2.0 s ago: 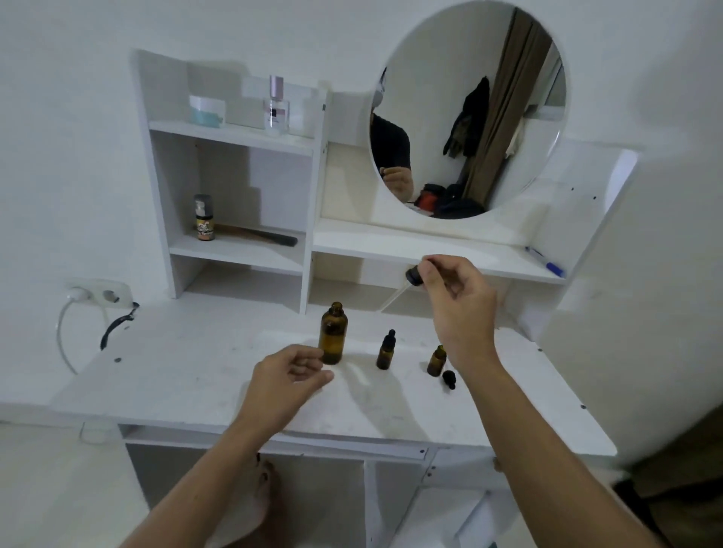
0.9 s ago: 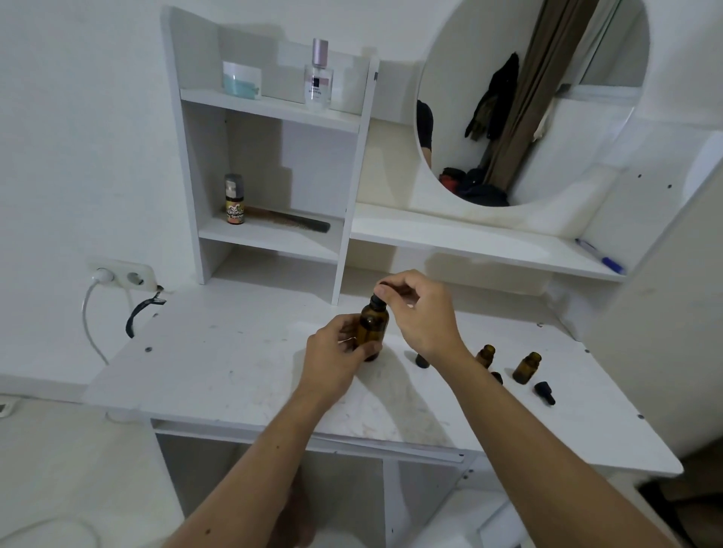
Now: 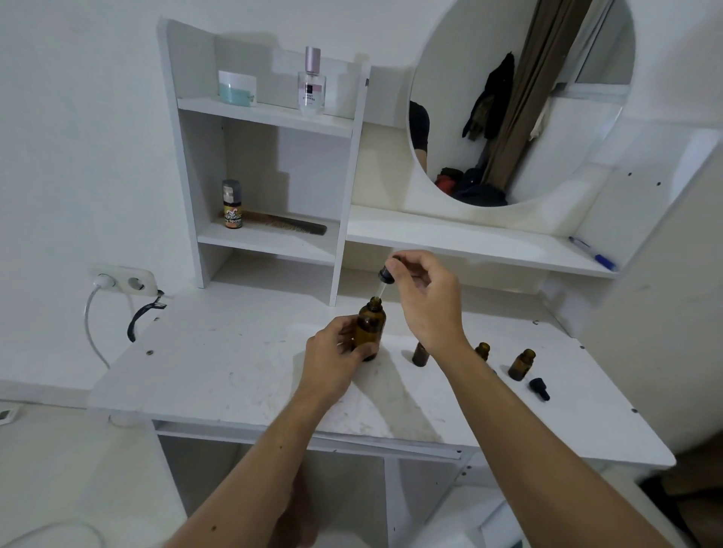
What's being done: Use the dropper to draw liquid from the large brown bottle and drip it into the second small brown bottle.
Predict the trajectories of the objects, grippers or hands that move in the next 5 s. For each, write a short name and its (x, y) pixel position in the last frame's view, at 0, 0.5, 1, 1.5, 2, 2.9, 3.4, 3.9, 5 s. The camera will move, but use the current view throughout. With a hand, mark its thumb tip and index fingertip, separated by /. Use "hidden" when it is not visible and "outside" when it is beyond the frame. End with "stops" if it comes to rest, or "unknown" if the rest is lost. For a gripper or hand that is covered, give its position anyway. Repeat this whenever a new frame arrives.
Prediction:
large glass dropper with black cap: (386, 276) (453, 258) (530, 317) (527, 317) (502, 331) (525, 296) (433, 254) (393, 268) (376, 299)
left hand: (373, 348)/(361, 320) (377, 350)/(348, 321) (478, 399)/(452, 360) (488, 364)/(479, 345) (481, 361)/(483, 350) (480, 371)/(459, 347) (373, 356)/(341, 324) (367, 349)/(360, 321) (371, 362)/(341, 325)
right hand: (392, 263)/(392, 259) (467, 246)/(467, 243) (546, 307)/(547, 304) (537, 309)/(541, 308) (507, 319)/(507, 324) (541, 287)/(538, 278) (449, 246)/(446, 234) (403, 259)/(399, 250) (470, 337)/(472, 323)

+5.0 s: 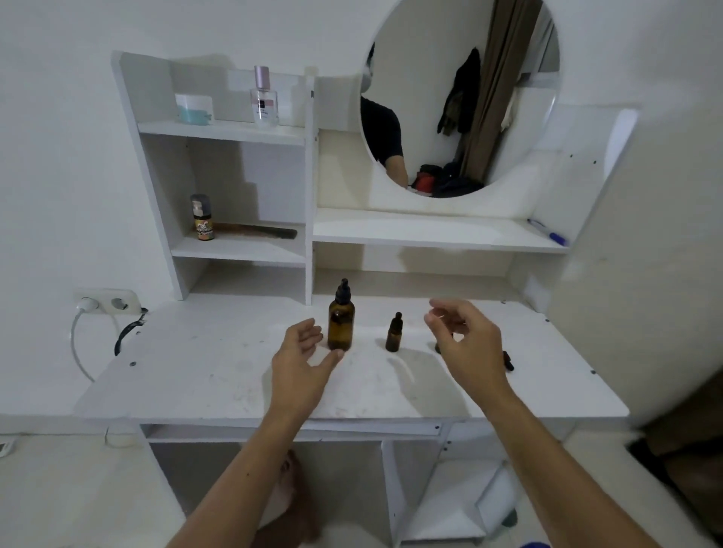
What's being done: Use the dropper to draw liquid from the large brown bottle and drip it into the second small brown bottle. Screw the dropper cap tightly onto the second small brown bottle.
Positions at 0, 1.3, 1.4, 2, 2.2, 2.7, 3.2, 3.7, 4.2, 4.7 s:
small black dropper cap: hidden (485, 351) (490, 345) (467, 320) (452, 325) stops
left hand: (344, 351)/(314, 321) (447, 342)/(443, 330) (448, 343)/(443, 331) (446, 344)/(444, 333) stops
right hand: (431, 318)/(432, 305) (490, 359)/(493, 348) (494, 354)/(495, 342) (475, 321)/(468, 311) (458, 325)/(451, 314) (447, 333)/(451, 324) (457, 329)/(457, 319) (449, 329)/(461, 324) stops

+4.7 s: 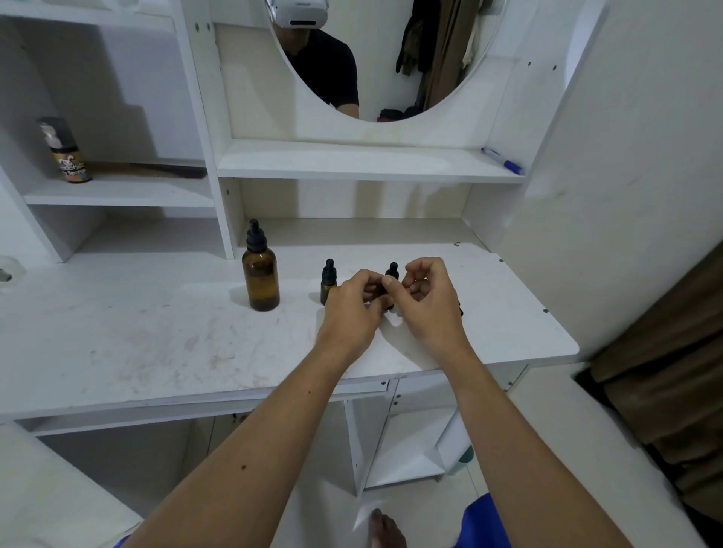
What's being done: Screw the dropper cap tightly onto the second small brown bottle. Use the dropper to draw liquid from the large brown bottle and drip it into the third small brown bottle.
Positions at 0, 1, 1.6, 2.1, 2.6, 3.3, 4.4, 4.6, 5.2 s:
large glass dropper with black cap: (255, 237) (255, 237) (255, 237) (255, 237) (253, 240) (251, 240) (446, 210) (477, 220) (470, 233)
left hand: (384, 295)/(386, 284) (381, 296)/(384, 285) (373, 304)/(361, 278) (264, 317)/(237, 291) (272, 296)/(256, 271) (272, 293)/(254, 271) (330, 321)/(293, 302) (415, 330)/(381, 302) (448, 292)/(439, 281)
right hand: (390, 278)/(402, 267) (389, 279)/(395, 275) (390, 284)/(405, 258) (286, 271)/(302, 244) (258, 227)/(249, 222) (249, 224)/(246, 229) (453, 195)/(453, 191) (485, 206)/(485, 202) (476, 223)/(475, 222)

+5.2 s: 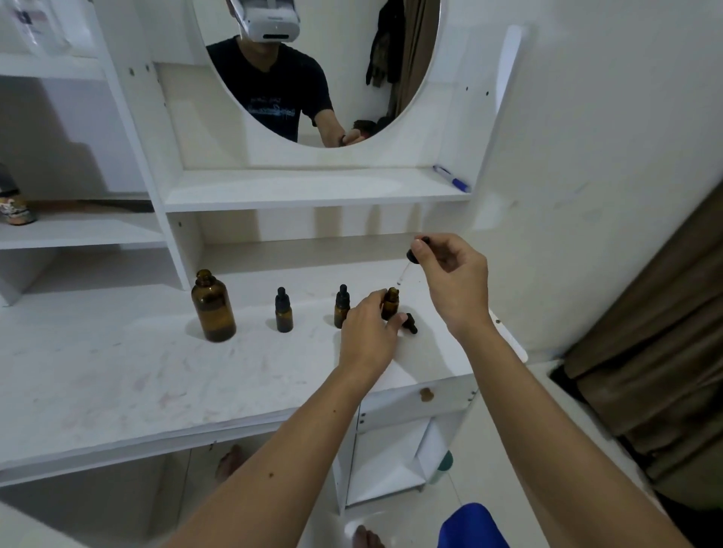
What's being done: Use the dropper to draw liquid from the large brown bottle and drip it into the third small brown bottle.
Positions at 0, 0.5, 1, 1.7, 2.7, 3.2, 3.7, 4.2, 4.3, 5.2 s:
large glass dropper with black cap: (413, 255) (407, 265) (418, 252) (299, 239) (198, 261) (197, 277) (193, 275) (215, 206) (238, 209) (420, 253)
left hand: (401, 311)/(393, 300) (391, 305)/(390, 296) (393, 309)/(388, 302) (268, 371)/(259, 339) (221, 329)/(205, 304) (221, 327)/(204, 304) (222, 326)/(206, 304) (224, 329)/(200, 304) (227, 335)/(193, 306) (398, 325)/(371, 292)
right hand: (419, 246)/(418, 244) (411, 253)/(410, 260) (422, 241)/(423, 240) (306, 226)/(304, 219) (196, 249)/(199, 242) (199, 262)/(194, 265) (193, 257)/(191, 256) (221, 192)/(228, 185) (243, 193)/(251, 188) (425, 241)/(429, 239)

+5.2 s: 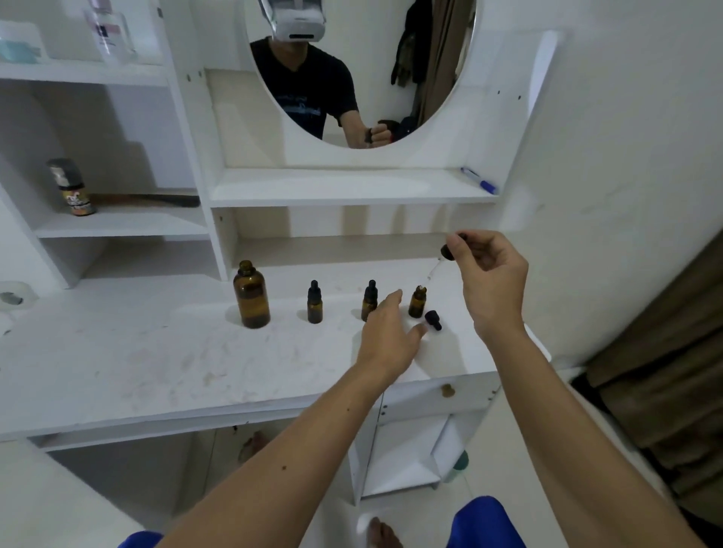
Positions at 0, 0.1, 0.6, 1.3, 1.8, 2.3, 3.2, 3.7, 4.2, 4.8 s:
large glass dropper with black cap: (448, 252) (448, 253) (431, 269) (440, 260) (429, 234) (269, 208) (238, 253) (243, 265) (245, 243) (248, 208)
left hand: (423, 322)/(397, 288) (422, 315)/(403, 284) (419, 305)/(416, 293) (424, 305)/(417, 289) (387, 334)/(380, 310) (249, 346)/(220, 311) (257, 317)/(243, 294) stops
right hand: (455, 241)/(458, 239) (454, 243)/(458, 241) (433, 260)/(434, 261) (442, 250)/(448, 247) (436, 225)/(441, 220) (270, 198)/(279, 190) (235, 240)/(235, 235) (242, 250)/(239, 252) (250, 228)/(242, 226) (249, 193)/(252, 189)

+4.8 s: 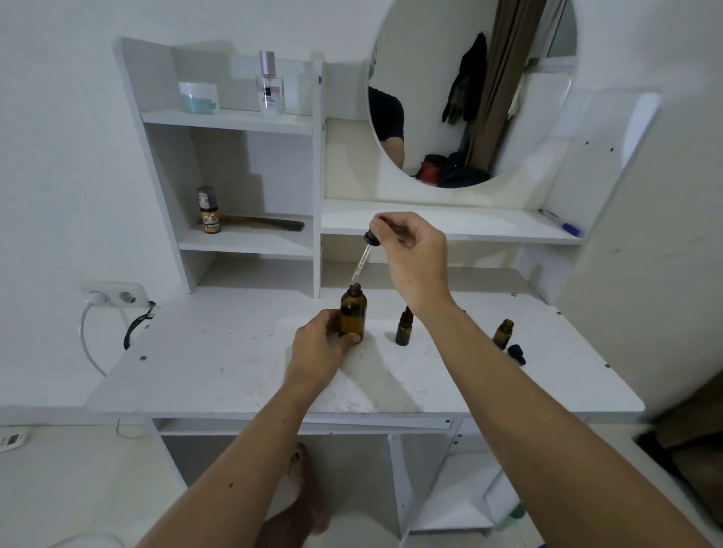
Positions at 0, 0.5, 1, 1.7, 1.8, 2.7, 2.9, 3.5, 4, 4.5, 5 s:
large glass dropper with black cap: (372, 238) (486, 258) (560, 292) (527, 300) (527, 301) (546, 280) (528, 274) (407, 239) (370, 241) (355, 263) (353, 283)
left hand: (356, 335)/(344, 315) (384, 352)/(357, 332) (507, 366)/(483, 331) (505, 337)/(500, 325) (504, 337)/(501, 325) (498, 342)/(489, 332) (492, 357)/(485, 335) (339, 350)/(309, 316) (354, 334)/(342, 310) stops
right hand: (376, 226)/(376, 222) (496, 246)/(495, 242) (567, 283)/(566, 280) (531, 290)/(531, 292) (530, 291)/(530, 295) (553, 271)/(557, 268) (536, 265)/(540, 261) (414, 230)/(416, 224) (373, 233)/(377, 227) (352, 255)/(356, 249) (353, 273)/(357, 263)

